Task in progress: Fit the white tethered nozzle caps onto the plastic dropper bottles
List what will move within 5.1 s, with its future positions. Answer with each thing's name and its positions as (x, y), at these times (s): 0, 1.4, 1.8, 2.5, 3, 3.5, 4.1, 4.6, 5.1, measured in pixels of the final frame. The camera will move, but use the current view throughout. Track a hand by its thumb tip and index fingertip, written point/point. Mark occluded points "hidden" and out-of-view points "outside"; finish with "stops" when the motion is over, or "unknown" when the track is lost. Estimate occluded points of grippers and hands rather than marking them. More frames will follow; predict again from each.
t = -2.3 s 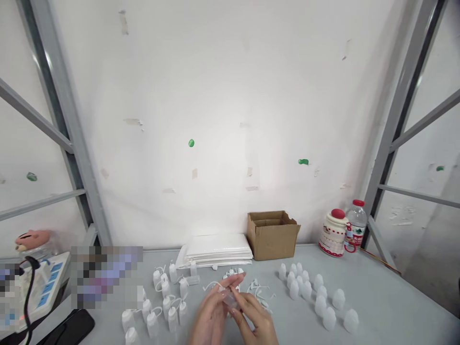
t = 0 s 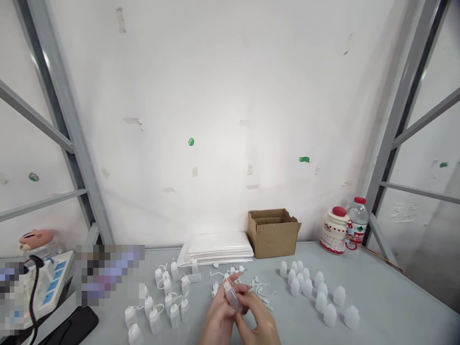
translucent plastic dropper bottle: (232, 297) (245, 277) (234, 295) (238, 300) (238, 295) (239, 295) (235, 292) (242, 283) (233, 297)
white tethered nozzle cap: (226, 284) (226, 288) (226, 281) (229, 288) (229, 283) (231, 284) (230, 280) (232, 278) (222, 292)
left hand: (233, 307)/(238, 276) (227, 289)/(230, 286) (227, 277)/(228, 275) (231, 282)/(232, 284) (230, 280)/(229, 284) (230, 281)/(230, 282) (231, 280)/(231, 276) (231, 284)/(228, 292) (219, 273)/(219, 282)
right hand: (235, 308)/(232, 305) (244, 282)/(240, 275) (232, 305)/(234, 301) (236, 306)/(236, 305) (243, 280)/(240, 295) (243, 277)/(237, 312) (237, 287)/(236, 302) (242, 281)/(241, 290) (235, 302)/(235, 301)

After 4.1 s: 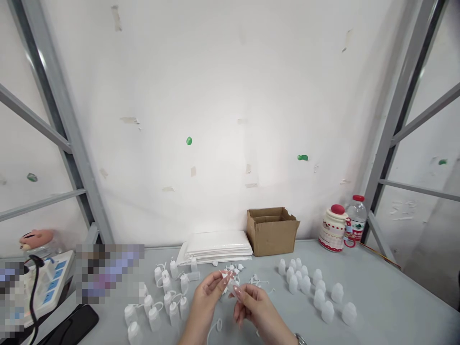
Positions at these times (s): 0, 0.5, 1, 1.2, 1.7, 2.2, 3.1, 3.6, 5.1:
translucent plastic dropper bottle: (234, 289) (241, 281) (232, 295) (235, 302) (240, 277) (236, 288) (236, 294) (233, 291) (238, 290)
white tethered nozzle cap: (229, 278) (231, 276) (222, 290) (223, 301) (232, 272) (227, 281) (230, 285) (229, 283) (227, 283)
left hand: (230, 278)/(230, 274) (230, 282)/(227, 290) (218, 271)/(218, 280) (220, 274)/(220, 282) (228, 277)/(226, 272) (227, 276)/(228, 280) (227, 280)/(230, 283) (227, 278)/(230, 281) (216, 269)/(226, 269)
right hand: (236, 285)/(235, 300) (241, 279)/(240, 288) (234, 300)/(234, 299) (235, 305)/(238, 307) (243, 278)/(241, 289) (236, 296)/(235, 286) (242, 286)/(236, 303) (236, 288)/(238, 297) (239, 293)/(236, 294)

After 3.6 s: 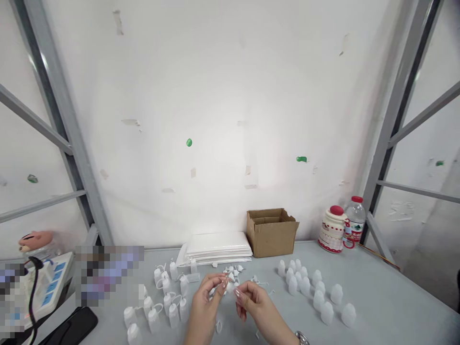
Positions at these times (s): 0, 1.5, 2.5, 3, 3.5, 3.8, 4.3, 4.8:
translucent plastic dropper bottle: (233, 292) (238, 291) (237, 291) (238, 289) (236, 291) (236, 293) (207, 276) (194, 285)
white tethered nozzle cap: (229, 285) (227, 284) (227, 286) (229, 282) (227, 285) (232, 287) (207, 268) (194, 277)
left hand: (227, 280)/(230, 282) (216, 271)/(226, 271) (220, 273)/(230, 275) (231, 280)/(231, 265) (225, 276)/(231, 276) (227, 278)/(233, 273) (257, 333)/(260, 327) (248, 328)/(252, 317)
right hand: (236, 289)/(238, 298) (238, 295)/(236, 295) (237, 295)/(236, 297) (239, 291)/(237, 294) (240, 295)/(237, 295) (237, 299)/(234, 292) (205, 279)/(210, 281) (204, 286)/(205, 271)

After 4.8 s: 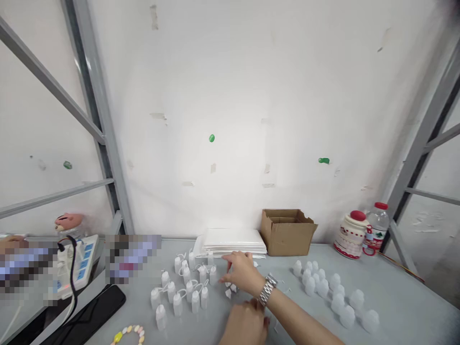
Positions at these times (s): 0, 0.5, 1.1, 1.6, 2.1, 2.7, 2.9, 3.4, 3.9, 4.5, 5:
translucent plastic dropper bottle: (298, 268) (297, 269) (260, 284) (255, 298) (251, 291) (252, 288) (252, 286) (253, 285) (254, 289) stops
white tethered nozzle cap: hidden hidden hidden (240, 276) (240, 274) (246, 271) (248, 273) (248, 274) (248, 277) stops
left hand: (264, 323)/(267, 313) (232, 284)/(235, 280) (235, 288)/(247, 276) (241, 275)/(241, 278) (243, 269)/(238, 269) (250, 271)/(247, 269) (251, 272)/(250, 270) (249, 278)/(256, 276) (253, 278)/(255, 271) (250, 284)/(255, 278) (251, 283)/(256, 278)
right hand: (220, 278)/(220, 264) (297, 260)/(298, 264) (259, 278)/(259, 279) (257, 302)/(251, 295) (246, 298)/(244, 289) (247, 293)/(253, 293) (250, 291)/(249, 294) (251, 292)/(247, 291) (251, 292)/(249, 293) (252, 291)/(250, 296) (250, 294)/(252, 297)

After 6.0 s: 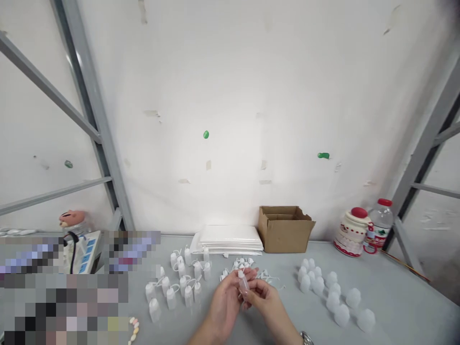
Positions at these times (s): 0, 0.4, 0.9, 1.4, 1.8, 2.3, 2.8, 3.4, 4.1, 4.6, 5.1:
translucent plastic dropper bottle: (244, 286) (243, 285) (245, 285) (245, 282) (245, 284) (243, 287) (249, 280) (250, 273) (252, 274) (247, 278) (247, 278)
white tethered nozzle cap: (240, 274) (240, 273) (241, 275) (241, 271) (241, 271) (239, 274) (243, 271) (235, 273) (229, 277) (234, 276) (240, 278)
left hand: (240, 278)/(249, 269) (238, 273)/(250, 268) (239, 274)/(250, 268) (238, 273)/(250, 269) (239, 274)/(249, 270) (240, 276)/(249, 276) (244, 277)/(248, 268) (237, 269)/(241, 273) (234, 293)/(236, 290) (237, 267)/(234, 272) (243, 272)/(241, 276)
right hand: (242, 289)/(242, 293) (242, 289)/(242, 293) (240, 289)/(244, 291) (245, 285)/(242, 291) (247, 286)/(246, 296) (244, 291)/(247, 301) (245, 285)/(250, 282) (247, 279)/(250, 283) (248, 277)/(250, 282) (246, 281)/(243, 286) (244, 282)/(239, 280)

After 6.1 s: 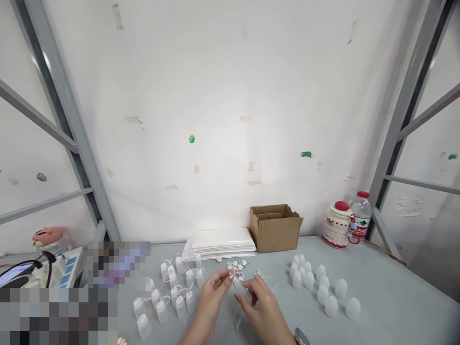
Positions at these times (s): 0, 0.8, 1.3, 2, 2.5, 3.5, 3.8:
right hand: (241, 295)/(239, 292) (239, 281)/(236, 282) (246, 276)/(243, 293) (243, 274)/(239, 298) (245, 271)/(240, 303) (242, 285)/(238, 304) (246, 276)/(241, 292)

